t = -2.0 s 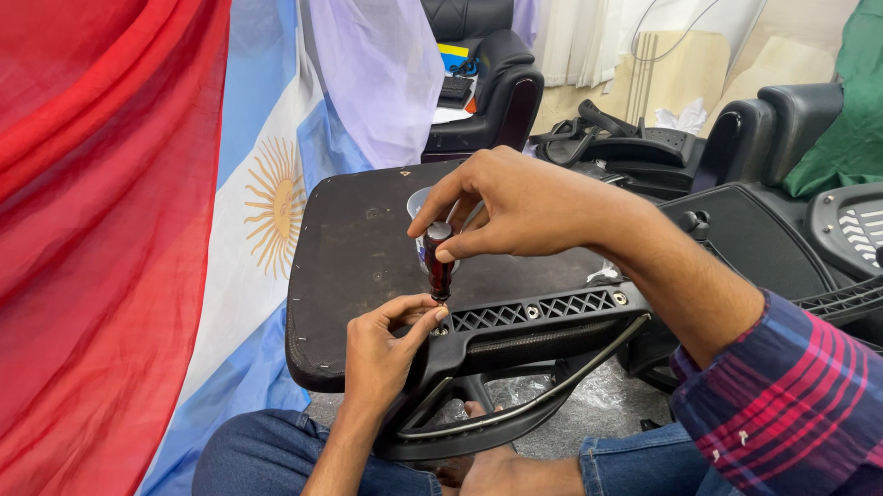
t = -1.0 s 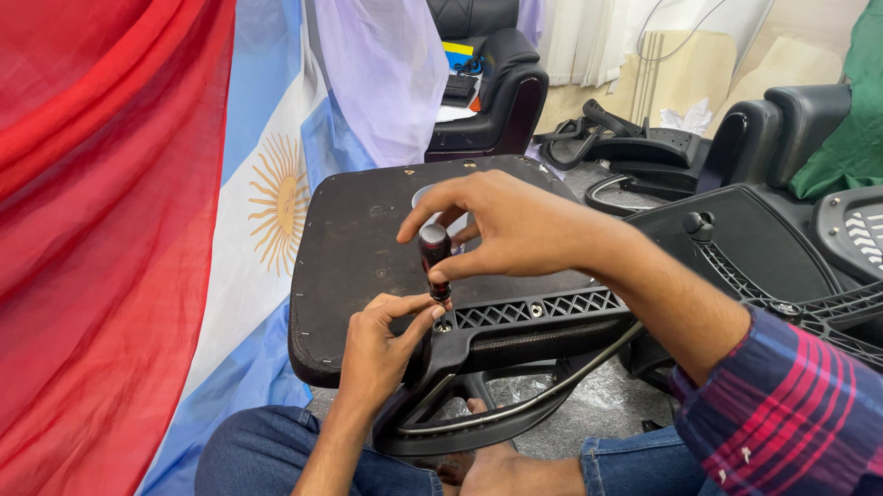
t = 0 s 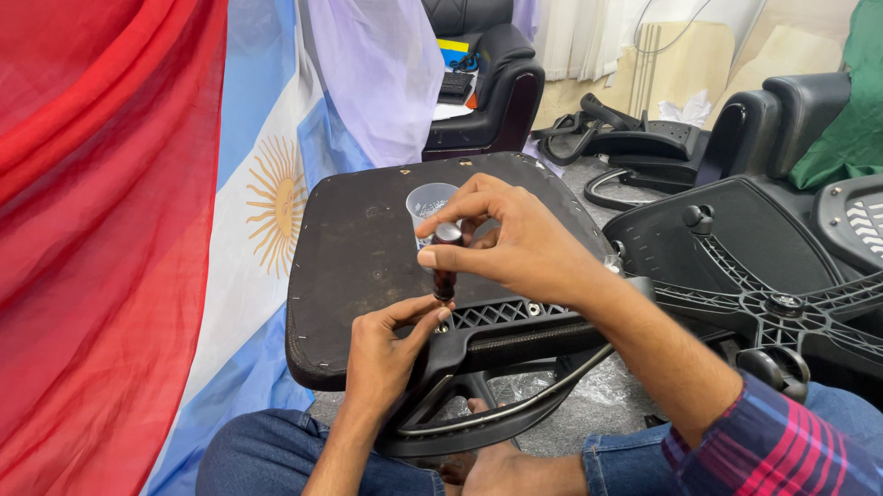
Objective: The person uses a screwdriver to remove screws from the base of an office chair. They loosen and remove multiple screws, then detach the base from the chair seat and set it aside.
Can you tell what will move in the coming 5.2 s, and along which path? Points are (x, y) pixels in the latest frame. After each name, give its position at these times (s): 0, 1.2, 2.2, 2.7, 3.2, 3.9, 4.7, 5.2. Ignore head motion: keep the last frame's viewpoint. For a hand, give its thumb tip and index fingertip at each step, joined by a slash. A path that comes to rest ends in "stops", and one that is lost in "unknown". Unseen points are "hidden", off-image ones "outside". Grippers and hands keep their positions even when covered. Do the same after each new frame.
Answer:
red and black handled screwdriver: (444, 278) (438, 272) (436, 274) (434, 276) (441, 275) (442, 273) (453, 274) (395, 293)
left hand: (444, 313)/(444, 296) (444, 308)/(440, 296) (449, 308)/(438, 302) (449, 306)/(436, 304) (449, 305)/(444, 296) (450, 307)/(441, 299) (461, 303)/(441, 285) (444, 303)/(421, 303)
right hand: (432, 261)/(425, 232) (427, 253)/(421, 220) (425, 244)/(425, 214) (419, 251)/(422, 219) (424, 246)/(422, 220) (430, 242)/(434, 214) (426, 240)/(438, 210) (405, 273)/(411, 221)

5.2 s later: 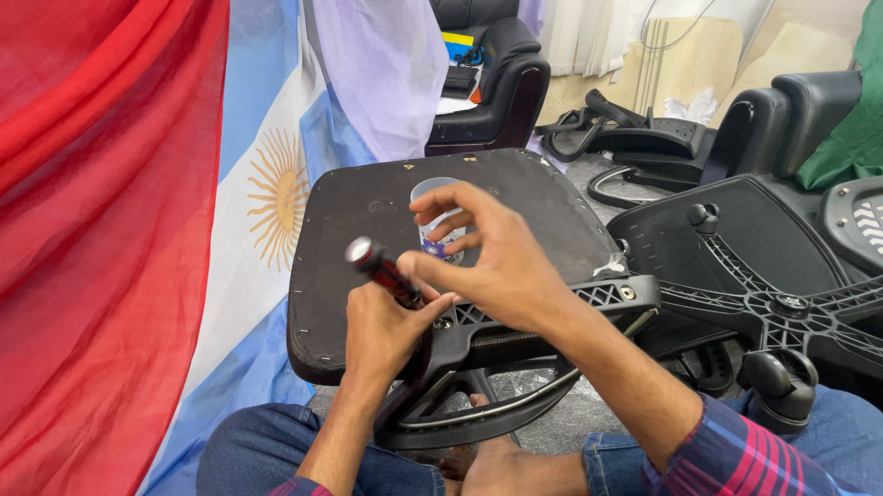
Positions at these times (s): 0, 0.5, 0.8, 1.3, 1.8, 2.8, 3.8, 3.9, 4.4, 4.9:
red and black handled screwdriver: (400, 287) (482, 232) (494, 298) (505, 300) (471, 304) (550, 275) (633, 244) (631, 242) (597, 238) (542, 261)
black loop armrest with silver trim: (510, 353) (514, 351) (511, 348) (518, 350) (518, 356) (515, 364) (492, 255) (497, 247) (402, 210) (304, 226)
left hand: (449, 297)/(426, 297) (472, 367)/(443, 294) (468, 362)/(450, 287) (457, 331)/(446, 279) (447, 334)/(432, 293) (451, 318)/(424, 296) (365, 268)/(422, 272) (421, 279)/(418, 258) (288, 215)/(311, 218) (197, 238)/(221, 237)
right hand: (411, 266)/(417, 214) (450, 247)/(464, 248) (485, 344)/(489, 295) (491, 340)/(491, 302) (452, 321)/(443, 313) (530, 332)/(526, 287) (580, 245)/(583, 242) (578, 235)/(588, 237) (598, 202)/(581, 216) (535, 256)/(557, 218)

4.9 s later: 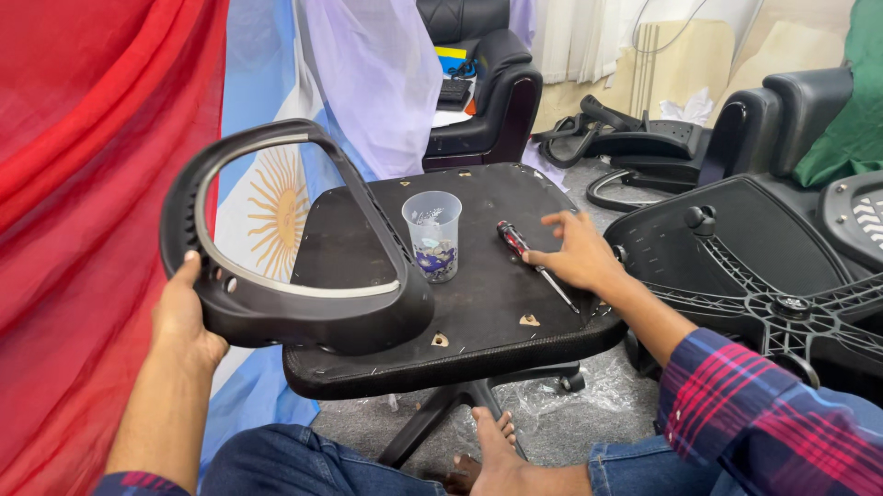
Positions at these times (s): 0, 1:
black loop armrest with silver trim: (297, 241) (410, 256)
clear plastic cup of screws: (433, 237) (513, 174)
left hand: (191, 258)/(216, 256) (349, 239)/(307, 228)
right hand: (529, 262)/(551, 222) (498, 187)/(533, 153)

